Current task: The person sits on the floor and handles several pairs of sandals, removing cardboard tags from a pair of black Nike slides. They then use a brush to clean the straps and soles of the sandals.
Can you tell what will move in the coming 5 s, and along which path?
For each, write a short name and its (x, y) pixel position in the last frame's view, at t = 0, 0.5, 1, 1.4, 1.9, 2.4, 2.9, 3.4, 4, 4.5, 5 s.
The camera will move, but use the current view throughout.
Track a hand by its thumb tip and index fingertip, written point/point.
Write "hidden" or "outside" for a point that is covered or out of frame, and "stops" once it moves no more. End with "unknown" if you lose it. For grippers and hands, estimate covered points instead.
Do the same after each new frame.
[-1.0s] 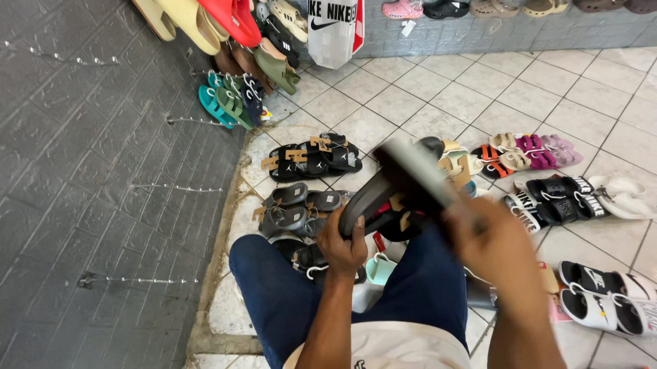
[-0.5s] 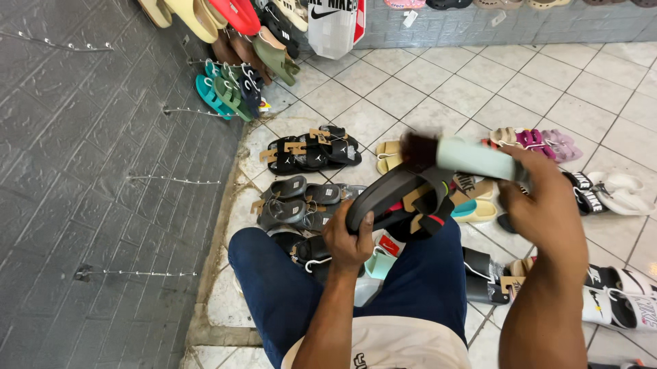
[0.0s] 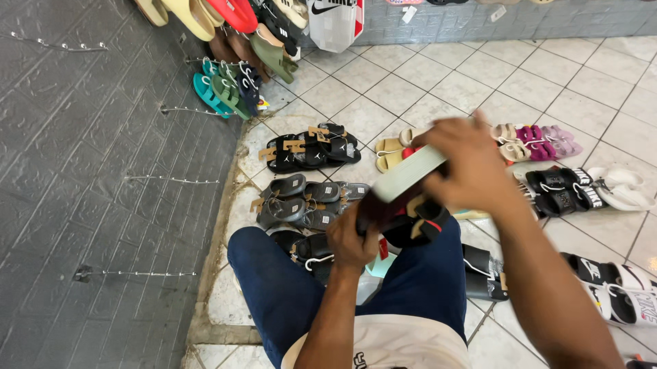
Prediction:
bundle of black and gray Nike slides: (411, 217) (411, 233) (353, 180) (390, 191) (322, 191) (323, 188) (348, 199) (327, 185) (357, 162) (332, 158) (356, 163)
pale green brush with dark bristles: (406, 184) (376, 197) (553, 122) (439, 99) (364, 206) (377, 215) (434, 117) (351, 287) (441, 152) (392, 238) (455, 107)
left hand: (386, 218)/(374, 206) (378, 218)/(366, 208) (289, 207)/(280, 194) (342, 196)/(354, 189) (359, 201)/(365, 198) (370, 213)/(369, 211) (373, 219)/(367, 217) (351, 237)/(363, 215) (351, 199)/(361, 185) (342, 207)/(355, 197) (331, 201)/(352, 192)
right hand: (429, 189)/(415, 155) (407, 199)/(396, 176) (551, 137)/(544, 129) (445, 128)/(444, 98) (378, 233)/(385, 204) (383, 241)/(391, 218) (420, 178)/(455, 137) (377, 304)/(369, 275) (430, 210)/(484, 176) (389, 268)/(414, 238) (438, 162)/(497, 116)

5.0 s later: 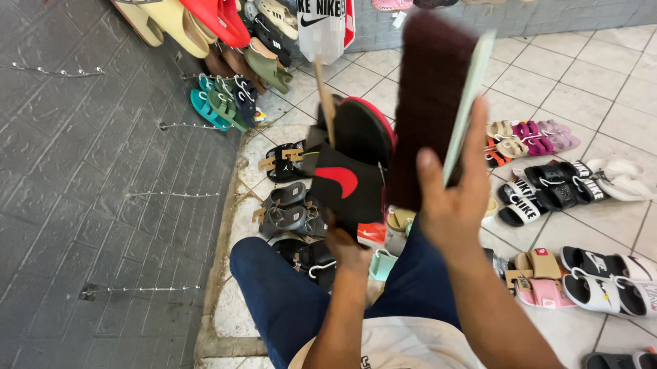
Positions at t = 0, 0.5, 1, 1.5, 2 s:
bundle of black and gray Nike slides: (351, 169) (338, 163) (364, 163) (370, 156) (364, 165)
pale green brush with dark bristles: (437, 111) (418, 211) (478, 142) (497, 133) (482, 141)
left hand: (328, 207)/(349, 198) (283, 209)/(282, 209) (299, 219)/(290, 204) (293, 213)/(303, 198) (287, 213)/(299, 203)
right hand: (425, 164)/(478, 117) (415, 222)/(423, 200) (444, 176)/(452, 137) (453, 160)/(473, 147) (434, 171)/(456, 152)

